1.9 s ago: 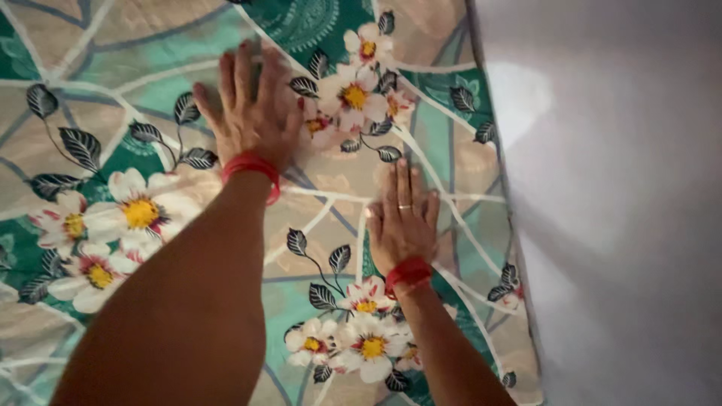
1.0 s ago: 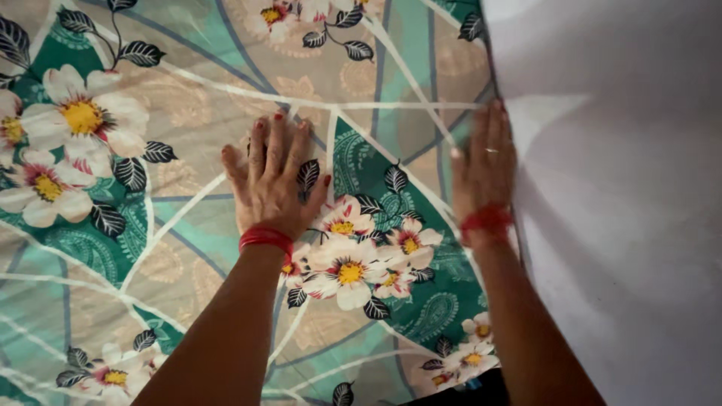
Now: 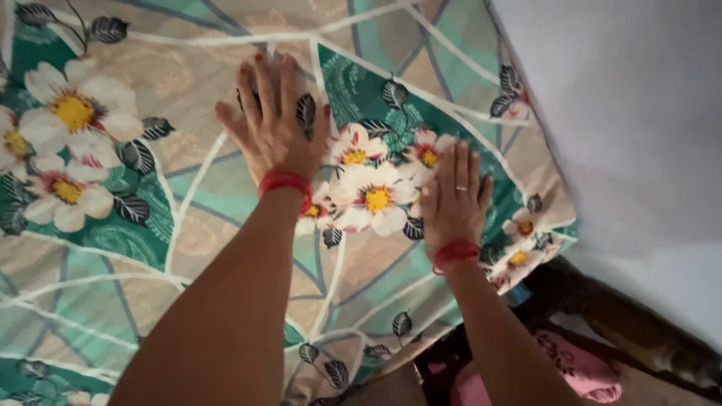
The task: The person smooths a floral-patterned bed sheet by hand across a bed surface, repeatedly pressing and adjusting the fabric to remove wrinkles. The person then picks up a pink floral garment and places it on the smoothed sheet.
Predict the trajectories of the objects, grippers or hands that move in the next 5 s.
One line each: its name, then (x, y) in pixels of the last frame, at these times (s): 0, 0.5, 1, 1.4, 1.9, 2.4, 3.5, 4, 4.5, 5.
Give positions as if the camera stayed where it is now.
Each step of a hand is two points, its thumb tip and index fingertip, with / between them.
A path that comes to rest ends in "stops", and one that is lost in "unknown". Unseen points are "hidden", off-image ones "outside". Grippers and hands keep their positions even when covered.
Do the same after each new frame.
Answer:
floral bed sheet: (259, 175) (279, 220) (297, 224) (287, 245) (308, 235) (308, 246) (246, 334) (167, 375) (156, 405) (140, 394)
left hand: (322, 109)/(283, 56) (395, 232)/(376, 187) (402, 262)/(392, 217) (401, 262)/(390, 216) (403, 263)/(394, 219) (401, 264)/(392, 221) (292, 361)/(272, 333) (287, 377)/(260, 352) outside outside
right hand: (429, 185)/(451, 147) (429, 189)/(451, 153) (430, 191)/(450, 155) (432, 188)/(453, 154) (520, 208)/(548, 183) (516, 254)/(547, 231) (407, 271)/(430, 244) (396, 267)/(417, 241) (321, 369)/(341, 365) (320, 360)/(325, 360)

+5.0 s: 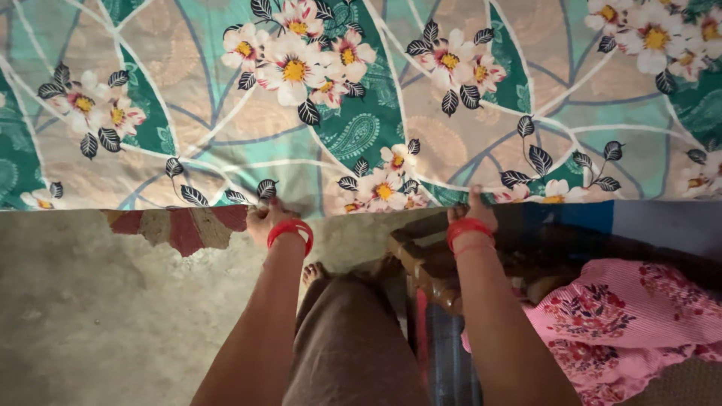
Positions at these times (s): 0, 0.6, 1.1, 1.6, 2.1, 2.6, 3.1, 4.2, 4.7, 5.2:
floral bed sheet: (350, 107) (376, 101) (335, 91) (299, 92) (222, 78) (172, 62) (81, 31) outside outside outside
left hand: (275, 197)/(271, 209) (248, 207)/(252, 201) (241, 211)/(248, 208) (206, 206)/(213, 210) (134, 200)/(144, 200) (86, 201)/(101, 187) (39, 197)/(53, 196) outside outside outside
right hand: (480, 186)/(473, 197) (495, 195)/(495, 195) (462, 141)/(496, 106) (205, 118)/(182, 83) (205, 122)/(185, 87) (207, 123)/(182, 86) (31, 107)/(5, 81) outside outside outside

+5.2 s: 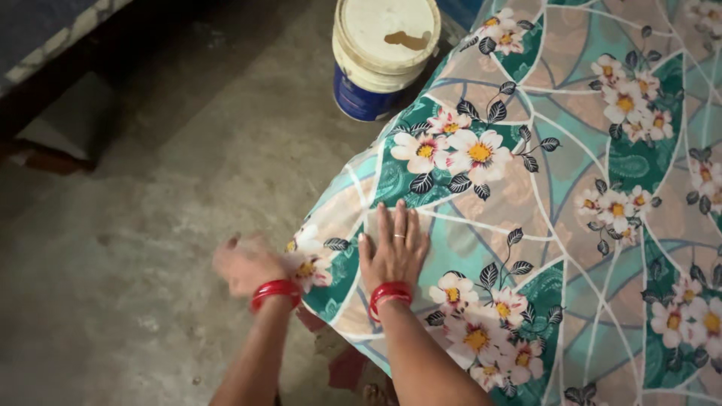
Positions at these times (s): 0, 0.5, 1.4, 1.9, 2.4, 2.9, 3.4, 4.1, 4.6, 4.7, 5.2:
floral bed sheet: (541, 220) (586, 203) (575, 113) (619, 81) (624, 80) (608, 59) (594, 60) (559, 59) (548, 42) (548, 39) (547, 46)
left hand: (256, 233)/(237, 234) (378, 176)/(366, 147) (373, 178)/(364, 149) (473, 82)/(491, 57) (468, 85)/(487, 60) (532, 19)/(541, 10) (551, 21)/(572, 9) (549, 32)/(569, 24) (552, 27)/(572, 17) (553, 24)/(575, 12) (553, 22)/(573, 10)
right hand: (363, 237)/(383, 204) (363, 229)/(384, 200) (426, 98)/(456, 81) (428, 98)/(462, 81) (461, 91)/(482, 90) (525, 37)/(554, 41) (532, 32)/(561, 35) (524, 39)/(551, 48) stops

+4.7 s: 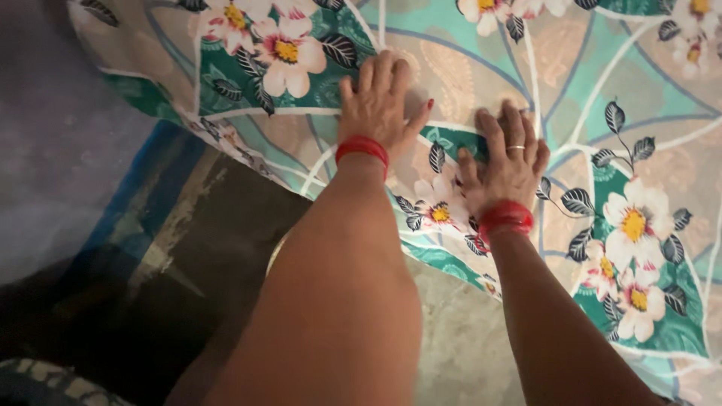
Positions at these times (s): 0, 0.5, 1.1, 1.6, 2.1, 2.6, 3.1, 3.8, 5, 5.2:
floral bed sheet: (474, 124) (492, 129) (495, 116) (497, 86) (520, 77) (514, 89) (489, 36) outside outside outside
left hand: (425, 102)/(402, 63) (424, 105)/(401, 67) (428, 104)/(403, 67) (424, 111)/(402, 69) (424, 109)/(400, 70) (421, 110)/(396, 70) (424, 114)/(399, 73) outside outside outside
right hand: (461, 154)/(482, 114) (462, 155)/(482, 115) (462, 155)/(484, 112) (463, 153)/(484, 112) (461, 154)/(484, 110) (461, 154)/(484, 109) (463, 158)/(482, 116) outside outside outside

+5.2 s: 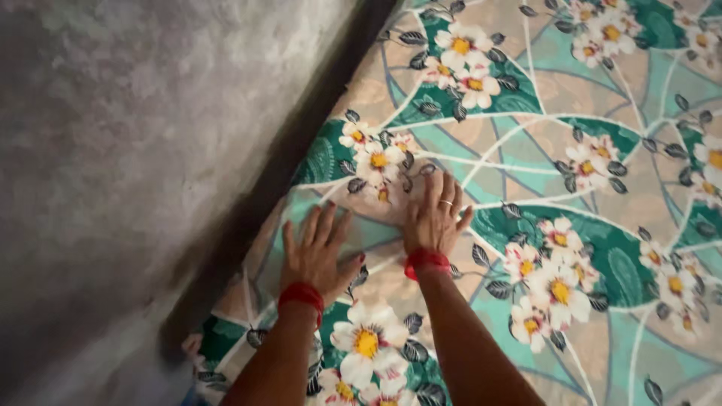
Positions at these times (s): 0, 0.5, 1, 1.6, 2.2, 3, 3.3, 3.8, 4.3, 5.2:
floral bed sheet: (502, 214) (508, 165) (525, 153) (518, 230) (529, 267) (515, 285) (515, 281) (507, 289) (501, 297) (496, 344)
left hand: (363, 255)/(347, 210) (443, 216)/(444, 183) (331, 119)/(312, 97) (393, 198)/(395, 166) (396, 197)/(400, 167) (391, 200)/(398, 169) (391, 200)/(397, 168) (391, 201)/(398, 169) (393, 200)/(398, 169) (486, 337)/(490, 303)
right hand: (414, 203)/(430, 174) (397, 205)/(418, 176) (404, 190)/(421, 165) (414, 202)/(433, 177) (486, 273)/(517, 260) (498, 289)/(499, 285) (492, 290)/(493, 291) (537, 327)/(536, 325) (428, 284)/(463, 268) (492, 336)/(537, 337)

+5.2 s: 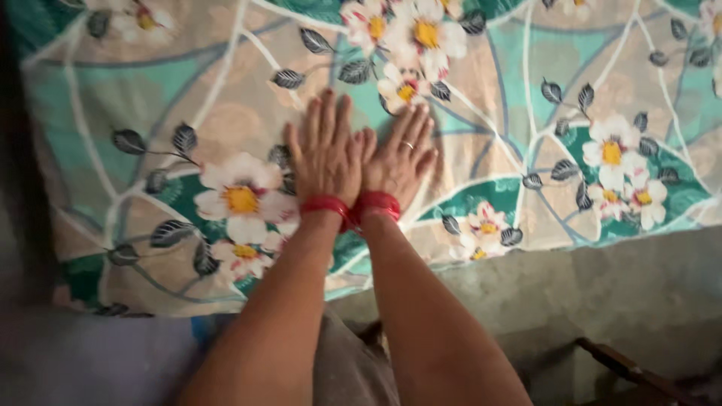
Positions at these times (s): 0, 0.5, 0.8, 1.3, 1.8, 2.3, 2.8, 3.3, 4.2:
floral bed sheet: (372, 135) (410, 149) (414, 146) (433, 147) (416, 156) (375, 158) (351, 173) (342, 167) (392, 174)
left hand: (357, 134)/(345, 95) (359, 137)/(348, 98) (356, 139)/(346, 99) (353, 138)/(346, 98) (355, 138)/(347, 98) (357, 137)/(340, 97) (229, 196)/(195, 160) (277, 195)/(233, 162) (349, 168)/(323, 137)
right hand: (366, 130)/(412, 105) (530, 232)/(565, 228) (419, 137)/(452, 107) (581, 180)/(622, 183) (610, 221)/(650, 225) (380, 159)/(409, 123) (379, 160)/(408, 124) (377, 160)/(403, 122) (382, 163)/(409, 129)

